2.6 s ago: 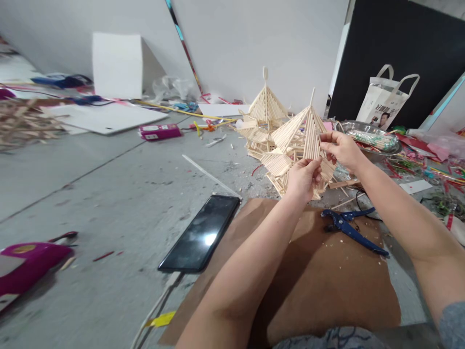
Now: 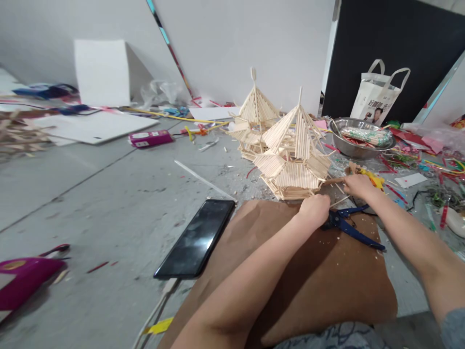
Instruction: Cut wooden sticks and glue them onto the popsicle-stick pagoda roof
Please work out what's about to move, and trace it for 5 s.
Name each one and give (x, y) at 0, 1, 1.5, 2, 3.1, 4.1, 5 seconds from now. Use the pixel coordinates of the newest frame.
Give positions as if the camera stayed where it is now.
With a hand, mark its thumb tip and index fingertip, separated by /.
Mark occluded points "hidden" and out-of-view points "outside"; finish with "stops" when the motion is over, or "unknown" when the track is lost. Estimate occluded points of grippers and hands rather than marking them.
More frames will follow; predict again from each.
left hand: (242, 210)/(245, 211) (237, 166)/(232, 174) (236, 164)/(230, 172) (233, 161)/(226, 169) (237, 169)/(232, 175) (243, 204)/(241, 206) (239, 204)/(237, 205)
right hand: (264, 189)/(263, 187) (236, 154)/(237, 145) (231, 157)/(231, 145) (230, 156)/(229, 145) (254, 154)/(255, 150) (269, 182)/(264, 180) (256, 193)/(253, 190)

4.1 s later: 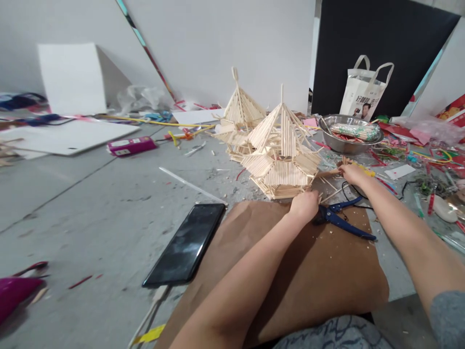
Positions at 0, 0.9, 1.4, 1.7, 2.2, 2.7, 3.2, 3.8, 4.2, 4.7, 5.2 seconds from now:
long wooden stick: hidden hidden (332, 174) (347, 201) (302, 169) (292, 160) (288, 165) (288, 164) (287, 165) (288, 167) (289, 171)
left hand: (235, 201)/(233, 203) (231, 201)/(229, 202) (246, 201)/(245, 199) (252, 209)/(251, 204) (216, 182)/(218, 186) (214, 176)/(214, 172) (214, 170)/(216, 170) (213, 159)/(214, 163) stops
right hand: (261, 177)/(256, 176) (248, 189)/(246, 187) (268, 181)/(263, 182) (275, 200)/(270, 200) (245, 173)/(243, 171) (212, 147)/(213, 148) (210, 146)/(211, 147) (210, 149)/(210, 147) (210, 149)/(210, 147) (211, 148)/(212, 142) (262, 220)/(267, 219)

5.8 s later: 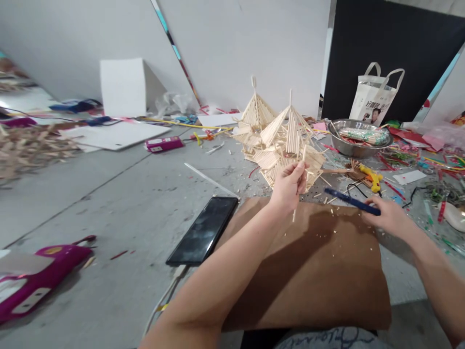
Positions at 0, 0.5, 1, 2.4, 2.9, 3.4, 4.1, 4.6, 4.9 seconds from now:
blue cutting pliers: (352, 201) (336, 186) (333, 212) (326, 201) stops
long wooden stick: (299, 184) (308, 198) (310, 206) (303, 208) stops
left hand: (224, 166)/(225, 173) (236, 194)/(236, 202) (242, 199)/(242, 204) (241, 210)/(245, 213) (242, 208)/(237, 222) (241, 208)/(243, 211) (246, 208)/(248, 213) (243, 208)/(242, 215) (247, 210)/(246, 216)
right hand: (280, 217)/(280, 211) (259, 212)/(253, 202) (251, 249)/(236, 227) (258, 224)/(255, 204) stops

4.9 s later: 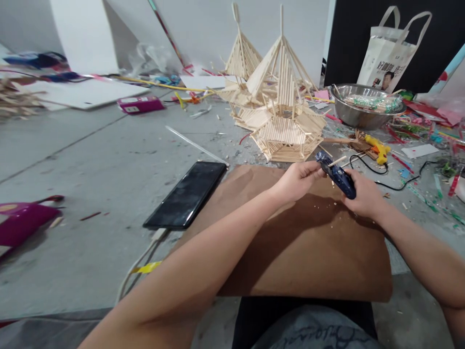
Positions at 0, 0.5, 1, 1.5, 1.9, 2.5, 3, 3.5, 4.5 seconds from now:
blue cutting pliers: (337, 174) (337, 172) (336, 175) (337, 173) (336, 175) (337, 170) (338, 174) (349, 169) (349, 169)
long wooden stick: (312, 174) (310, 173) (310, 174) (310, 173) (309, 174) (310, 171) (299, 174) (302, 188) (302, 188)
left hand: (246, 176)/(244, 184) (237, 175)/(238, 178) (246, 176)/(247, 184) (238, 175)/(240, 179) (247, 176)/(243, 187) (244, 175)/(244, 181) (234, 173)/(229, 183) (245, 189)/(239, 193) (244, 190)/(240, 194)
right hand: (260, 198)/(256, 179) (258, 199)/(256, 179) (260, 199)/(256, 179) (258, 198)/(255, 179) (260, 199)/(255, 179) (257, 197)/(254, 169) (256, 186)/(262, 166) (250, 189)/(251, 187) (251, 190)/(253, 195)

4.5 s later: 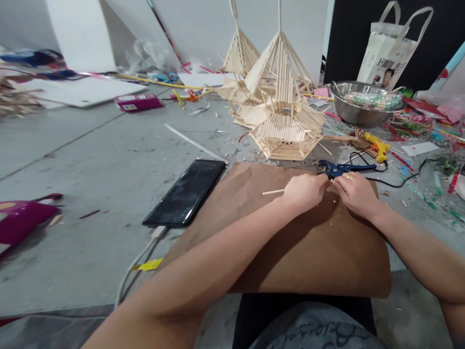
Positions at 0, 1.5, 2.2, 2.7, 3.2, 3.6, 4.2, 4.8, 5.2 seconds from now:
long wooden stick: (302, 186) (310, 174) stops
short wooden stick piece: hidden (341, 178) (328, 90) (325, 77) (321, 74) (317, 74) (320, 78) (322, 81) (324, 80)
left hand: (244, 188)/(239, 192) (252, 185)/(249, 191) (220, 117)/(219, 130) (218, 107)/(215, 120) (216, 106)/(214, 120) (218, 111)/(212, 119) (218, 111)/(213, 118) (217, 108)/(211, 119) (217, 107)/(211, 120)
right hand: (250, 188)/(253, 193) (256, 183)/(251, 183) (233, 113)/(235, 112) (219, 102)/(220, 100) (214, 101)/(216, 100) (214, 100)/(217, 100) (213, 100)/(217, 101) (220, 102)/(217, 100) (220, 105)/(217, 100)

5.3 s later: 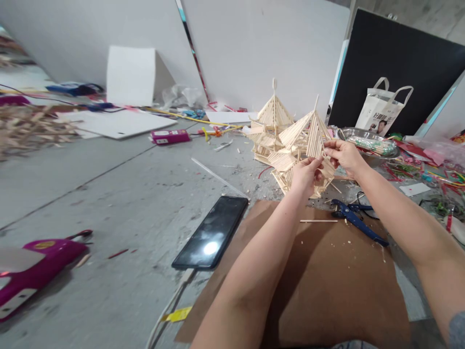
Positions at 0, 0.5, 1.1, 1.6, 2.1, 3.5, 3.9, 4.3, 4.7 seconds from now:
yellow hot glue gun: (382, 191) (382, 191) (382, 191) (385, 188) hidden (351, 152) stops
short wooden stick piece: (323, 152) (322, 152) (324, 155) (325, 157) (321, 157) (344, 162) stops
left hand: (242, 160)/(235, 168) (242, 160)/(235, 168) (242, 161)/(235, 168) (243, 163)/(235, 170) (244, 164)/(239, 172) (268, 173)/(265, 180) stops
right hand: (241, 157)/(240, 153) (248, 157)/(248, 153) (277, 223)/(281, 225) (296, 192)/(301, 199) unknown

